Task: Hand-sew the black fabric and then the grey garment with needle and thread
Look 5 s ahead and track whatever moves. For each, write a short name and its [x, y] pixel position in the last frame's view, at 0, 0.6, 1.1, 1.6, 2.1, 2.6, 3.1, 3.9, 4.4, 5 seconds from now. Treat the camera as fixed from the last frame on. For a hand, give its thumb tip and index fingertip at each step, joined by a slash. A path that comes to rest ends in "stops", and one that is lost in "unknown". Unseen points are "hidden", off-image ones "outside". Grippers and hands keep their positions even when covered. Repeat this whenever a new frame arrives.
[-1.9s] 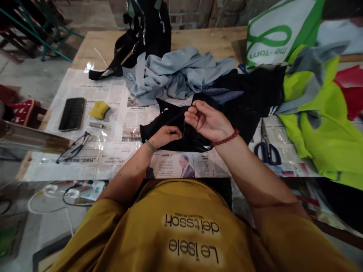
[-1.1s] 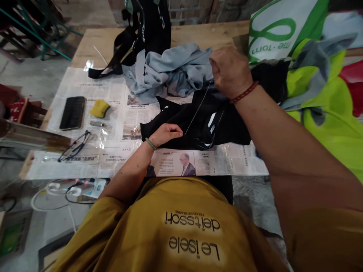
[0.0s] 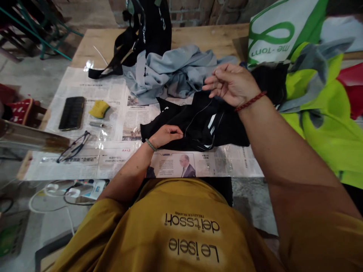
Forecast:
sewing needle with thread: [214, 76] [204, 112] [233, 103] [278, 68] [311, 21] [216, 98] [211, 112] [211, 112] [202, 129] [190, 144]
black garment with white stripes: [194, 124] [193, 126] [194, 124] [194, 123] [194, 124] [193, 123] [203, 122] stops
left hand: [184, 136]/[182, 137] [185, 132]/[186, 132] [184, 139]/[186, 133] [184, 139]/[184, 133] [181, 139]/[184, 132] [181, 138]/[183, 131] [177, 138]/[180, 133] [183, 133]/[184, 129] [183, 133]/[186, 133] [185, 138]/[185, 137]
right hand: [213, 73]/[214, 74] [208, 99]/[205, 101] [237, 93]/[234, 95] [276, 68]/[277, 68] [302, 27]/[306, 27] [220, 90]/[220, 92] [211, 111]/[207, 113] [214, 112]/[210, 111] [209, 132]/[202, 129] [193, 146]/[188, 145]

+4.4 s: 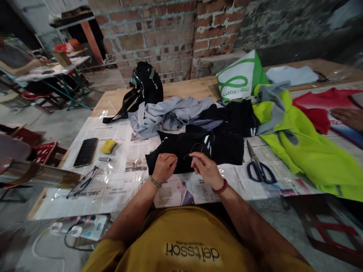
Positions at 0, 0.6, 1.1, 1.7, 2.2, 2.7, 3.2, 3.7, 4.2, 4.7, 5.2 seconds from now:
sewing needle with thread: [189, 156] [184, 170] [181, 166] [183, 167] [182, 167] [182, 167] [181, 166] [183, 165] [181, 162] [180, 158] [179, 158]
left hand: [176, 160]/[179, 160] [178, 164]/[179, 164] [178, 164]/[179, 163] [178, 163]/[179, 162] [177, 163]/[178, 162] [177, 162]/[177, 161] [178, 164]/[180, 163] [180, 166]/[183, 167] [179, 164]/[181, 164] stops
right hand: [194, 158]/[190, 156] [186, 171]/[182, 171] [183, 168]/[181, 171] [185, 169]/[181, 169] [184, 169]/[181, 172] [184, 170]/[181, 171] [183, 168]/[181, 172] [183, 166]/[182, 171] [182, 164]/[183, 163] [197, 148]/[193, 143] [192, 155]/[188, 156]

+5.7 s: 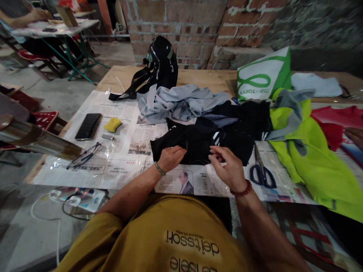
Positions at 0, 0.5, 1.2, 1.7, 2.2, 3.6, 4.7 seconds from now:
sewing needle with thread: [187, 147] [186, 148] [187, 150] [186, 150] [185, 150] [191, 137] [216, 92]
right hand: [209, 154]/[206, 147] [186, 149]/[184, 150] [189, 146]/[187, 148] [187, 145]/[186, 147] [187, 144]/[186, 147] [191, 135]/[191, 136] [218, 96]/[209, 90]

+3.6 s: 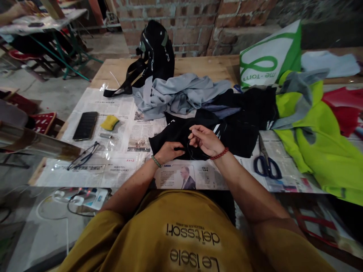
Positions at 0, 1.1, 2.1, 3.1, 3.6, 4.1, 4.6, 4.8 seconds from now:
sewing needle with thread: [191, 131] [217, 80] [184, 143] [185, 146] [182, 150] [183, 151] [182, 149] [182, 148]
right hand: [191, 129]/[190, 130] [218, 84]/[208, 78] [190, 143]/[182, 143] [185, 140]/[186, 142] [182, 143]/[185, 149] [190, 151]/[187, 146] [183, 151]/[182, 151] [185, 150]/[182, 150]

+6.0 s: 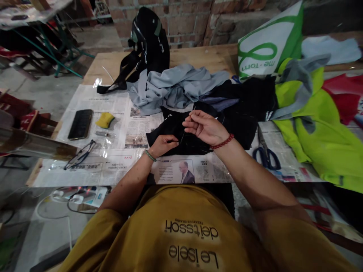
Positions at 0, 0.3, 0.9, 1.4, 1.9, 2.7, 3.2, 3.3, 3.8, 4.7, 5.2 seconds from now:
sewing needle with thread: [189, 116] [196, 98] [214, 66] [187, 132] [191, 134] [178, 147] [178, 146] [178, 145] [180, 145] [181, 138] [182, 137]
black garment with white stripes: [197, 138] [197, 130] [197, 129] [197, 124] [196, 125] [196, 129] [197, 129] [197, 129] [197, 129] [197, 125] [196, 126]
left hand: [179, 143]/[178, 144] [179, 143]/[178, 144] [179, 143]/[178, 144] [179, 143]/[179, 144] [172, 145]/[171, 144] [174, 142]/[174, 142] [176, 144]/[177, 144] [176, 144]/[177, 145] [178, 145]/[179, 145] [179, 143]/[181, 145] [180, 141]/[181, 142]
right hand: [190, 114]/[190, 115] [197, 96]/[196, 97] [218, 63]/[214, 64] [191, 127]/[189, 128] [192, 133]/[191, 132] [180, 151]/[177, 153] [179, 148]/[178, 153] [179, 148]/[179, 153] [181, 149]/[180, 146] [181, 138]/[180, 140] [183, 133]/[181, 138]

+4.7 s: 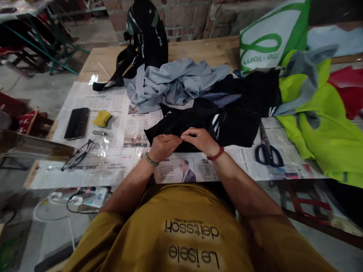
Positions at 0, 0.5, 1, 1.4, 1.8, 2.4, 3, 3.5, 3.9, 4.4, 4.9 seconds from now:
sewing needle with thread: [181, 137] [182, 135] [182, 136] [184, 136] [186, 136] [198, 122] [230, 87] [261, 62] [226, 89] [190, 125] [180, 134]
left hand: [179, 142]/[181, 144] [179, 140]/[181, 140] [180, 140]/[181, 138] [180, 140]/[180, 141] [182, 143]/[182, 143] [182, 143]/[182, 144] [181, 142]/[180, 142] [181, 142]/[180, 142] [182, 143]/[181, 143] [173, 145]/[174, 143] [176, 144]/[176, 142]
right hand: [181, 137]/[180, 139] [183, 131]/[180, 136] [184, 135]/[184, 136] [185, 132]/[187, 134] [186, 132]/[189, 134] [198, 117]/[198, 119] [231, 81]/[229, 84] [263, 59]/[264, 60] [225, 85]/[224, 90] [190, 125]/[189, 127] [186, 136]/[178, 136]

